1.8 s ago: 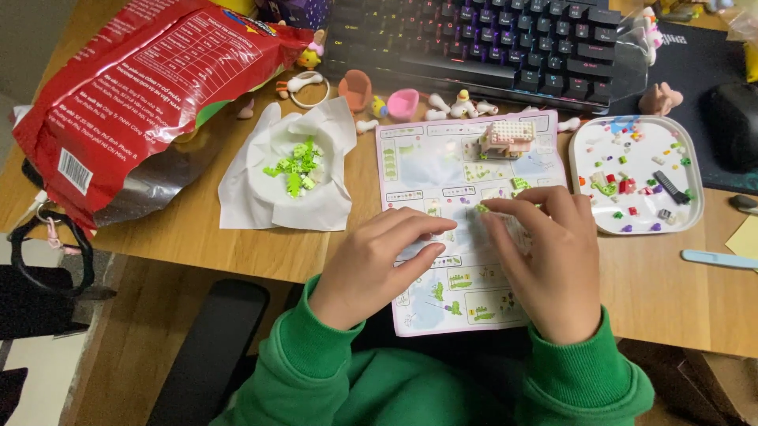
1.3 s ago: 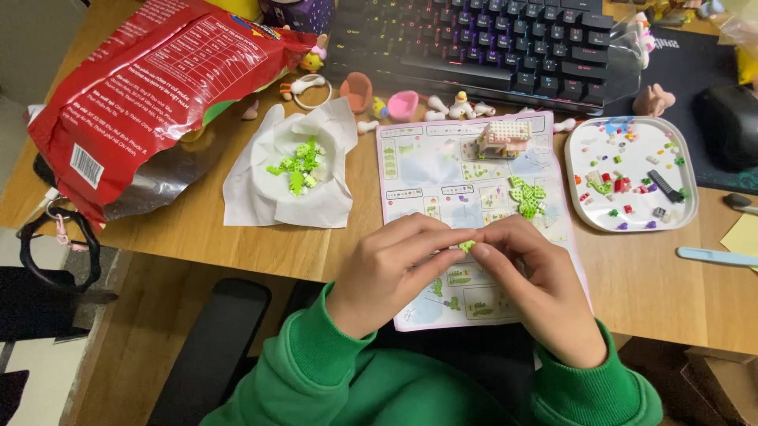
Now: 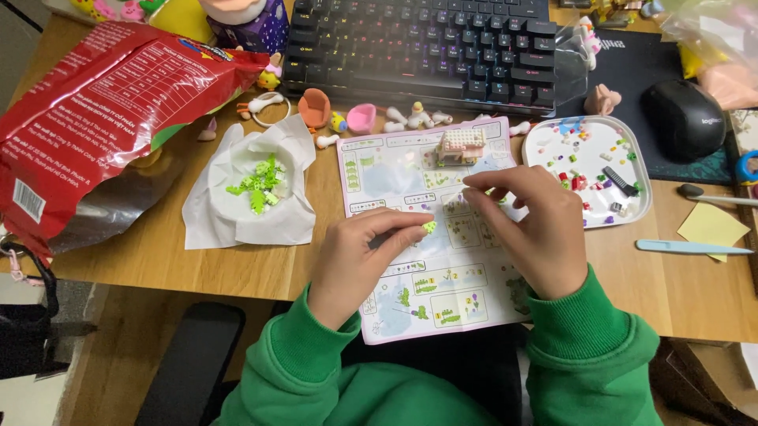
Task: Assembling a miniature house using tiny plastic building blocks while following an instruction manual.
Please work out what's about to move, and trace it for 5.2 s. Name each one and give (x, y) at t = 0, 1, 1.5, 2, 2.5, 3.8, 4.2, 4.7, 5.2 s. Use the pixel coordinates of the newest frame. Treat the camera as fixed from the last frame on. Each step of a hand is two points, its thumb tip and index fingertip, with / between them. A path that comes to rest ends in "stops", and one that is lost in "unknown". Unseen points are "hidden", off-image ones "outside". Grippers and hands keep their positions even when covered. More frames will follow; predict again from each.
small lime green block: (429, 226) (424, 218) (412, 208) (422, 214) (425, 210) (435, 219) (436, 223) (437, 226) (430, 219)
left hand: (421, 232)/(430, 220) (419, 228)/(424, 210) (408, 216)/(412, 202) (416, 223)/(422, 205) (417, 216)/(422, 202) (430, 227)/(429, 197) (427, 229)/(431, 200) (431, 232)/(434, 212) (425, 229)/(424, 206)
right hand: (470, 194)/(470, 184) (436, 220)/(437, 195) (434, 222)/(435, 211) (433, 217)/(437, 204) (440, 216)/(432, 190) (441, 234)/(446, 199) (440, 233)/(441, 210) (446, 232)/(449, 216) (494, 199)/(488, 174)

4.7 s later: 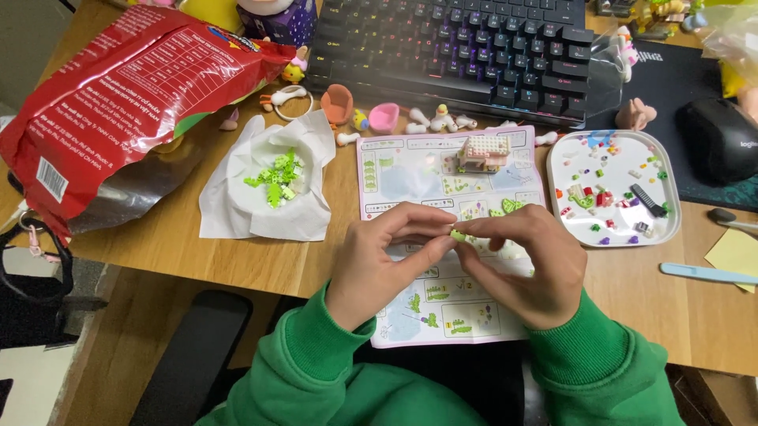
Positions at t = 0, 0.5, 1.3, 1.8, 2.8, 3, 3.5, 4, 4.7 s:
small lime green block: (457, 235) (450, 228) (447, 224) (446, 224) (454, 229) (455, 230) (460, 237) (461, 241) (465, 244)
left hand: (450, 241)/(455, 221) (444, 237)/(445, 214) (441, 233)/(449, 213) (442, 233)/(445, 200) (446, 237)/(450, 206) (445, 240)/(451, 211) (452, 244)/(459, 221) (450, 245)/(454, 229) (454, 248)/(462, 230)
right hand: (465, 242)/(471, 227) (518, 213)/(515, 187) (511, 203)/(506, 199) (510, 207)/(514, 207) (470, 237)/(466, 217) (467, 238)/(464, 220) (467, 248)/(477, 222) (466, 249)/(490, 227) (466, 246)/(473, 237)

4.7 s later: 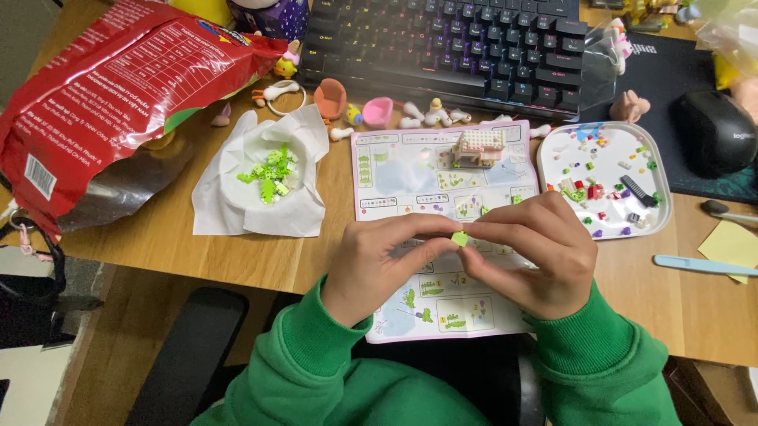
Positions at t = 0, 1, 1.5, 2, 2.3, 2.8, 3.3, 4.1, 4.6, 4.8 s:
small lime green block: (459, 238) (441, 219) (443, 217) (448, 226) (446, 225) (443, 222) (442, 228) (451, 237) (444, 226) (443, 226)
small lime green block: hidden (497, 223) (493, 223) (464, 215) (457, 215) (460, 219) (454, 223) hidden hidden hidden
left hand: (449, 241)/(457, 224) (435, 226)/(440, 213) (438, 225)/(441, 211) (440, 234)/(444, 221) (442, 234)/(441, 224) (442, 232)/(439, 217) (443, 239)/(443, 217) (445, 244)/(445, 226) (443, 243)/(444, 218) (442, 242)/(443, 219)
right hand: (461, 240)/(467, 230) (545, 195)/(520, 189) (503, 235)/(506, 222) (474, 224)/(468, 202) (456, 227)/(457, 201) (454, 233)/(462, 205) (446, 232)/(453, 210) (453, 241)/(456, 229) (511, 228)/(512, 199) (557, 210)/(544, 196)

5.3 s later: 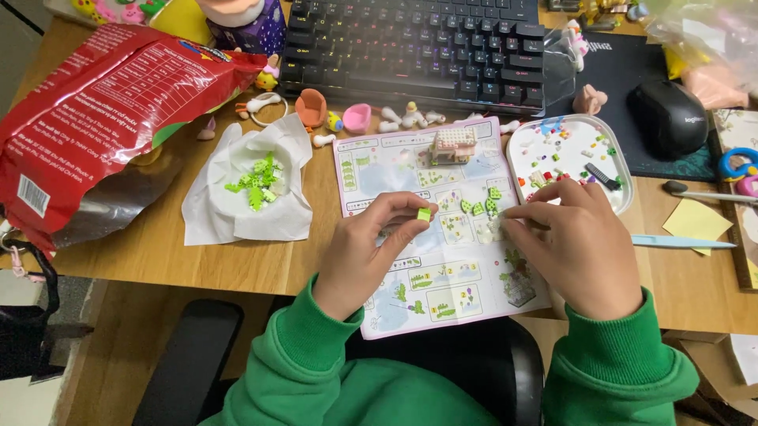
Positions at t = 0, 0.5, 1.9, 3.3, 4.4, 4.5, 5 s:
small lime green block: (424, 214) (432, 225) (432, 226) (429, 225) (434, 226) (432, 220) hidden
left hand: (424, 227)/(424, 208) (430, 237)/(438, 216) (427, 240)/(425, 219) (422, 235)/(421, 217) (434, 240)/(434, 212) (430, 235)/(429, 210) (400, 199)/(404, 183)
right hand: (509, 226)/(508, 216) (486, 225)/(490, 215) (445, 232)/(448, 216) (435, 240)/(438, 213) (440, 231)/(440, 210) (441, 227)/(453, 195) (507, 225)/(504, 207)

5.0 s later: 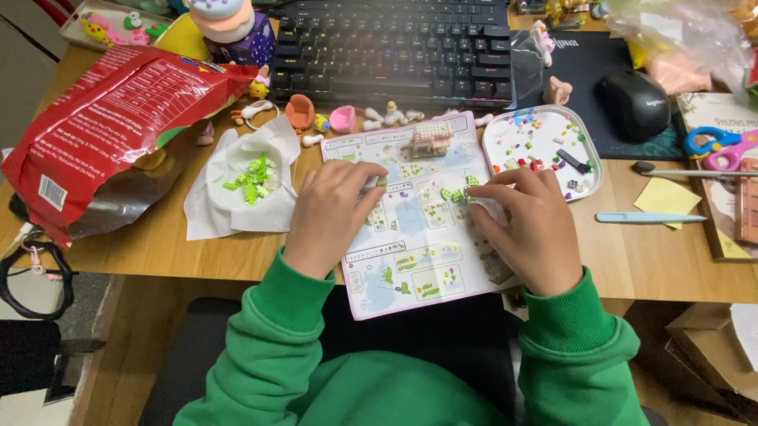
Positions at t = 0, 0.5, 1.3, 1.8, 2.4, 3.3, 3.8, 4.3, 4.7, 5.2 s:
small lime green block: (447, 194) (445, 195) (415, 195) (393, 195) (405, 206) (409, 219) (408, 223) (409, 227) (402, 222) (408, 220)
left hand: (379, 189)/(383, 174) (385, 209)/(386, 179) (397, 206)/(405, 190) (391, 200)/(399, 189) (401, 215)/(402, 200) (408, 226)/(407, 211) (411, 230)/(409, 211) (411, 233)/(408, 217) (406, 229)/(404, 211) (407, 229)/(408, 212)
right hand: (479, 208)/(476, 191) (461, 200)/(465, 189) (452, 197)/(448, 181) (440, 207)/(439, 196) (407, 207)/(415, 195) (414, 223)/(410, 207) (413, 228)/(408, 211) (415, 229)/(406, 220) (413, 226)/(404, 213) (416, 226)/(409, 209)

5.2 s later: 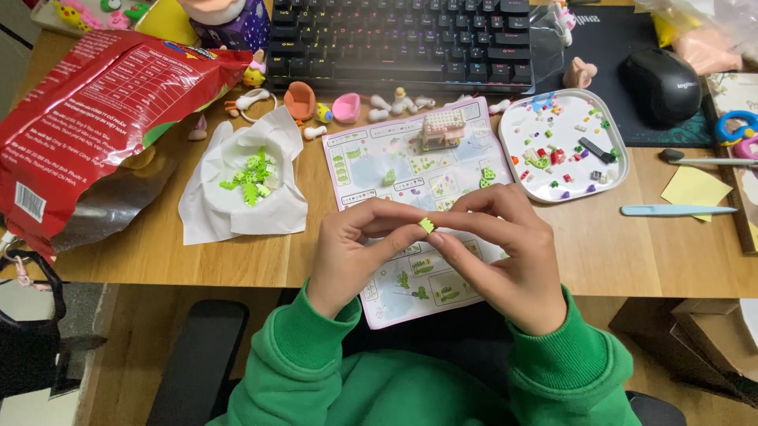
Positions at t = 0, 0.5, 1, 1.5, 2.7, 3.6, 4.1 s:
small lime green block: (426, 225) (428, 225) (429, 225) (417, 207) (422, 218) (409, 214) (409, 206)
small lime green block: hidden hidden hidden (488, 190) (433, 207) (416, 210) (415, 202)
left hand: (424, 233)/(425, 214) (425, 237)/(429, 222) (424, 233)/(427, 216) (410, 213)/(412, 203) (419, 227)/(422, 213) (404, 220)/(404, 203) (403, 213)/(406, 196)
right hand: (436, 230)/(428, 213) (429, 233)/(427, 219) (458, 224)/(451, 200) (503, 186)/(486, 179) (441, 215)/(445, 203) (424, 221)/(421, 204) (421, 216)/(422, 200)

